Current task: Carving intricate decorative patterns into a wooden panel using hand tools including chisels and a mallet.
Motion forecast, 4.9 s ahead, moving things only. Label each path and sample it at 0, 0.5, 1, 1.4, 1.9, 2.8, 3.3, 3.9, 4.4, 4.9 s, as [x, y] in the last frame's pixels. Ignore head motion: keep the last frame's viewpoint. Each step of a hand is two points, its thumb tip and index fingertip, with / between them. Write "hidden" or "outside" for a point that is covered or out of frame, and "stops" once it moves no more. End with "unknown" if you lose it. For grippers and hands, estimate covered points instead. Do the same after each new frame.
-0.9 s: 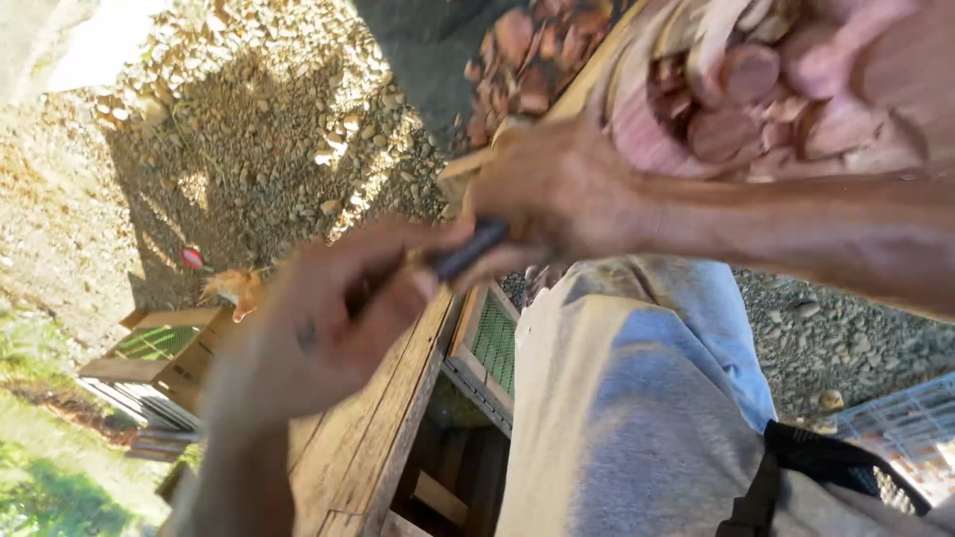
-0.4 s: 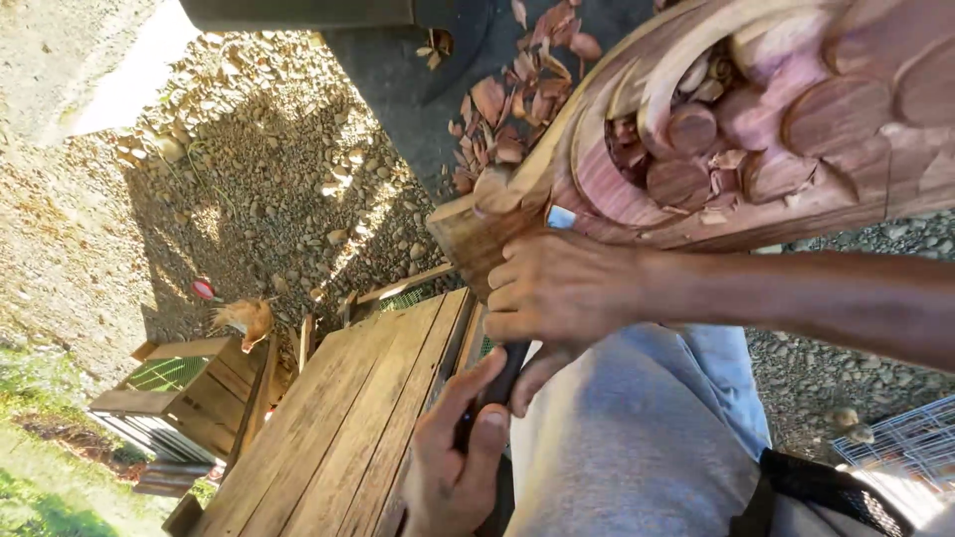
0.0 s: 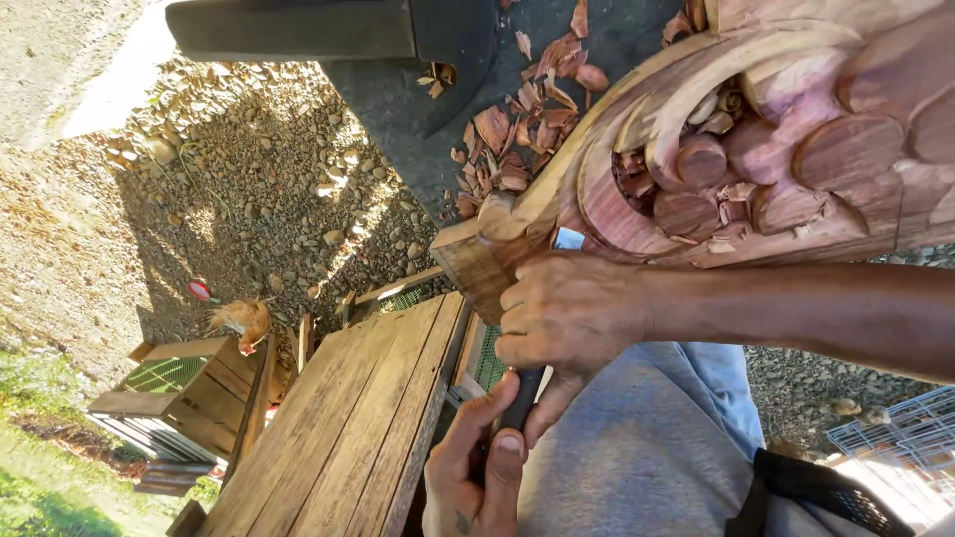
dark-handled wood chisel: [531, 367] [531, 355] [529, 461] [526, 352] [529, 354] [508, 347] [534, 481] [626, 443] [618, 429] [628, 424]
left hand: [509, 426]/[507, 382] [485, 420]/[495, 381] [486, 510]/[492, 463] [503, 419]/[503, 374] [498, 421]/[498, 377] [470, 404]/[479, 361] [468, 514]/[501, 478] [615, 353]/[617, 323] [571, 245]/[535, 180] [598, 210]/[557, 121]
right hand: [552, 440]/[543, 351] [528, 433]/[545, 344] [511, 457]/[524, 386] [544, 424]/[539, 338] [544, 424]/[533, 337] [511, 407]/[520, 324] [537, 469]/[526, 427] [615, 466]/[630, 403] [610, 459]/[620, 398] [614, 454]/[626, 404]

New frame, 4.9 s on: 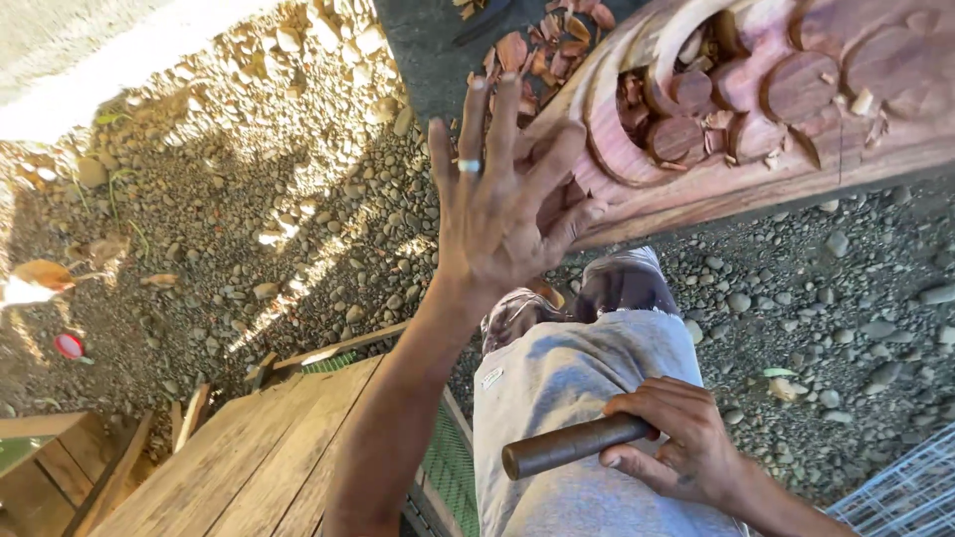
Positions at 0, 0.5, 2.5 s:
left hand: [599, 205]/[574, 132] [605, 195]/[572, 97] outside

